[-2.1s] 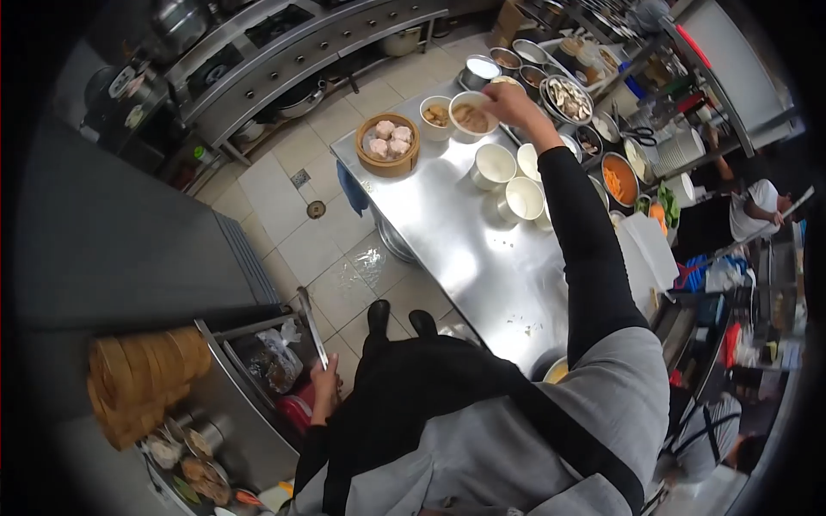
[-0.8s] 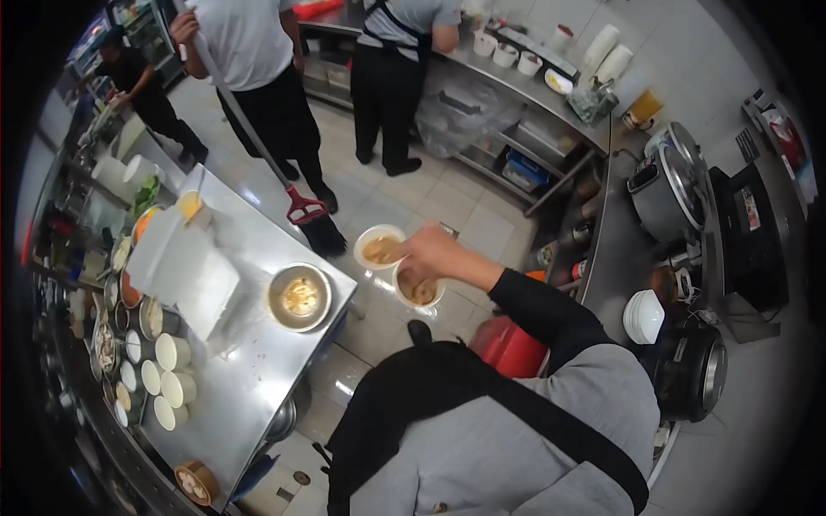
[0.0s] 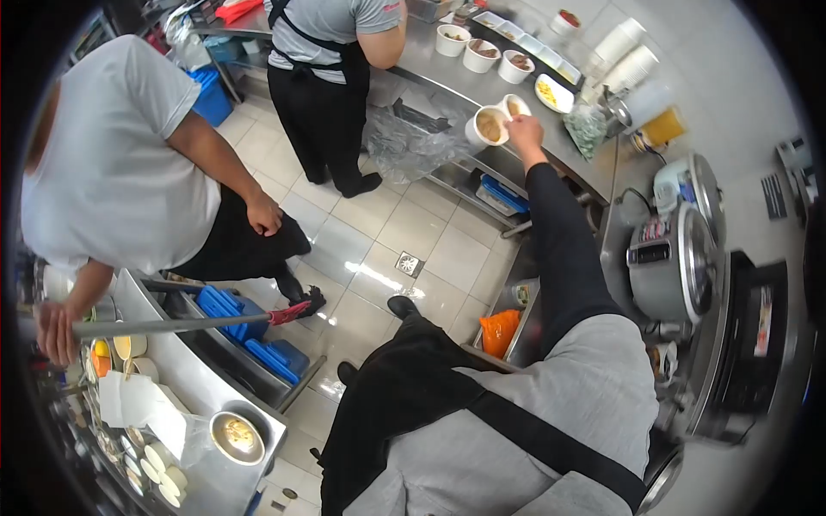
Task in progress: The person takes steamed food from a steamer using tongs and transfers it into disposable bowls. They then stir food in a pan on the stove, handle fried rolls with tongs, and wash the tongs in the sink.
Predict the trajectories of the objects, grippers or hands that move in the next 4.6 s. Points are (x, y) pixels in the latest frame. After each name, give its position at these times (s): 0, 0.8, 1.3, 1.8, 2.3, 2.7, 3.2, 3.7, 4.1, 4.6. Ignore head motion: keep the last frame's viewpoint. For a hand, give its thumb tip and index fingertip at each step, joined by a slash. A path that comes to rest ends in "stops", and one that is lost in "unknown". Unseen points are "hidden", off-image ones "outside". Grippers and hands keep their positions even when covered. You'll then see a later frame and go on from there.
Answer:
metal tongs: (316, 454) (347, 497) outside outside outside outside outside outside outside outside
metal bowl with sauce residue: (237, 437) (237, 437) (241, 439) outside outside outside hidden hidden hidden hidden
left hand: (320, 426)/(323, 432) (363, 488)/(373, 482) outside outside outside outside outside outside outside outside
right hand: (506, 123)/(511, 122) (349, 308)/(348, 309) (247, 438)/(250, 435) outside outside outside unknown

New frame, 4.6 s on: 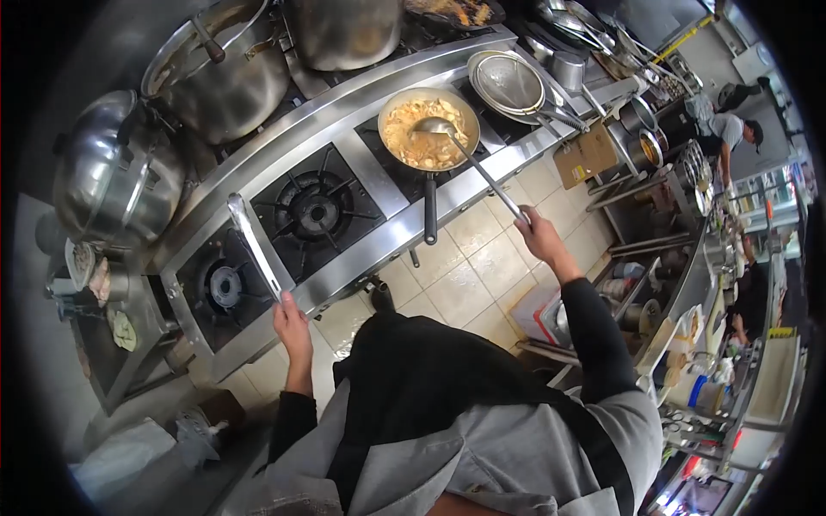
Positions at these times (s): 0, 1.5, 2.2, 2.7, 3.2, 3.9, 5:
metal tongs: (258, 249) (367, 213) (393, 192) (395, 193) (375, 205) (362, 221) (356, 212)
long metal ladle: (475, 165) (485, 132) (492, 118) (500, 139) (492, 122) (480, 122) (490, 143)
left hand: (285, 293)/(295, 305) (426, 232)/(419, 245) (438, 221)/(430, 229) (443, 224)/(437, 235) (419, 242)/(422, 247) (408, 256)/(413, 265) (403, 252)/(413, 262)
right hand: (516, 219)/(521, 205) (547, 164)/(538, 164) (547, 149)/(542, 142) (563, 177)/(556, 172) (552, 159)/(548, 152) (535, 156)/(531, 151) (544, 172)/(534, 181)

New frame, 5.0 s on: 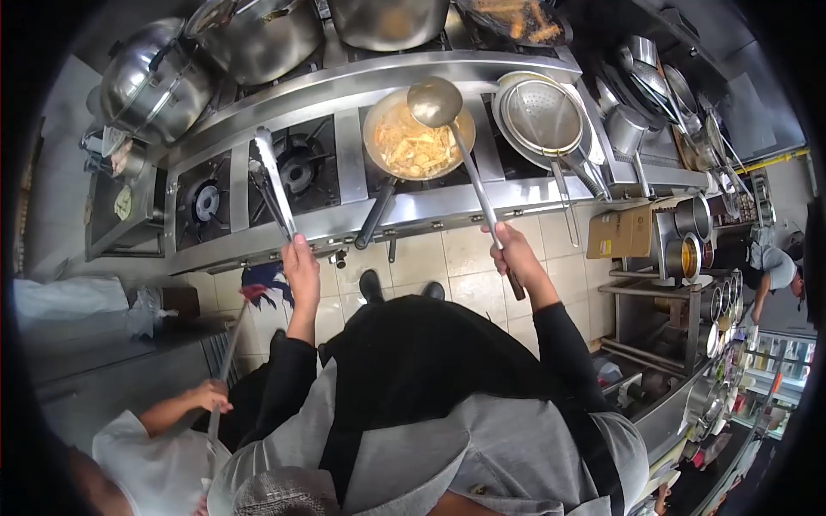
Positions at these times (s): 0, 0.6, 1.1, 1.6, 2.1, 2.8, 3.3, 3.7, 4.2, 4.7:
metal tongs: (272, 187) (277, 180) (278, 198) (243, 174) (245, 131) (239, 196) (241, 202) (243, 200) (243, 190) (240, 163)
long metal ladle: (467, 168) (462, 158) (421, 172) (394, 166) stops
wire mesh strainer: (541, 116) (541, 116) (541, 116) (546, 116) (578, 3) (515, 18) (506, 12) (513, 6) (520, 7) (550, 6)
batch of fried rolls: (516, 18) (516, 18) (516, 18) (516, 18) (516, 18) (517, 9) (512, 6) (515, 4) (519, 4) (552, 2)
left hand: (298, 238)/(308, 252) (296, 236)/(308, 245) (298, 248)/(311, 251) (266, 230)/(279, 237) (277, 190)/(291, 195) (293, 244)/(304, 244) (298, 250)/(307, 250) (297, 248)/(308, 249) (294, 239)/(304, 239) (274, 214)/(290, 218)
right hand: (498, 221)/(487, 227) (500, 227)/(505, 213) (427, 218)/(430, 229) (567, 204)/(560, 208) (613, 62)/(607, 63) (577, 50)/(576, 51) (546, 47)/(546, 49) (547, 55)/(551, 55) (557, 50)/(560, 51) (594, 63)/(591, 65)

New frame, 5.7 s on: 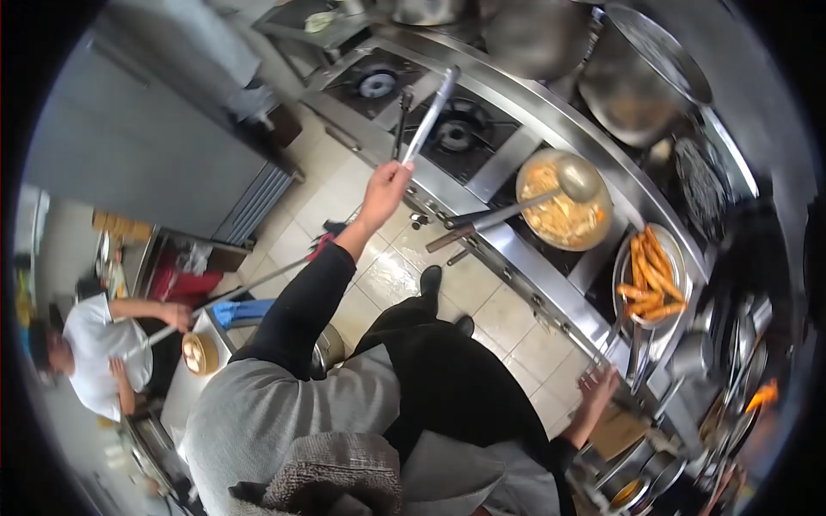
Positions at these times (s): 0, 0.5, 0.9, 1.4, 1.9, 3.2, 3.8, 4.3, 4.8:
metal tongs: (423, 121) (374, 145) (357, 136) (360, 49) (323, 13) outside stops
left hand: (409, 167)/(408, 180) (356, 202)/(362, 212) (298, 153)/(305, 149) (274, 99)/(274, 100) (290, 26)/(291, 27) outside outside outside outside
right hand: (612, 362)/(610, 359) (401, 225)/(401, 218) (345, 147)/(342, 152) (350, 69)/(349, 83) (332, 19)/(299, 28) outside outside outside outside

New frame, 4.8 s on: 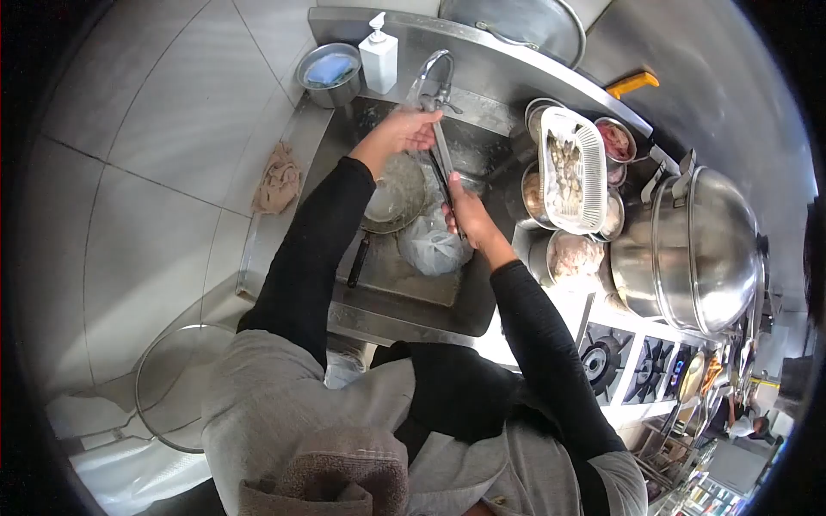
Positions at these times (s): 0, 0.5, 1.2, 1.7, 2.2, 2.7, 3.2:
metal tongs: (441, 161) (453, 171) (594, 438) (566, 495) outside outside outside
left hand: (436, 105)/(429, 121) (427, 125)/(425, 126) (425, 149)/(421, 139) unknown
right hand: (455, 174)/(444, 200) (475, 188)/(461, 218) (563, 439)/(556, 443) unknown

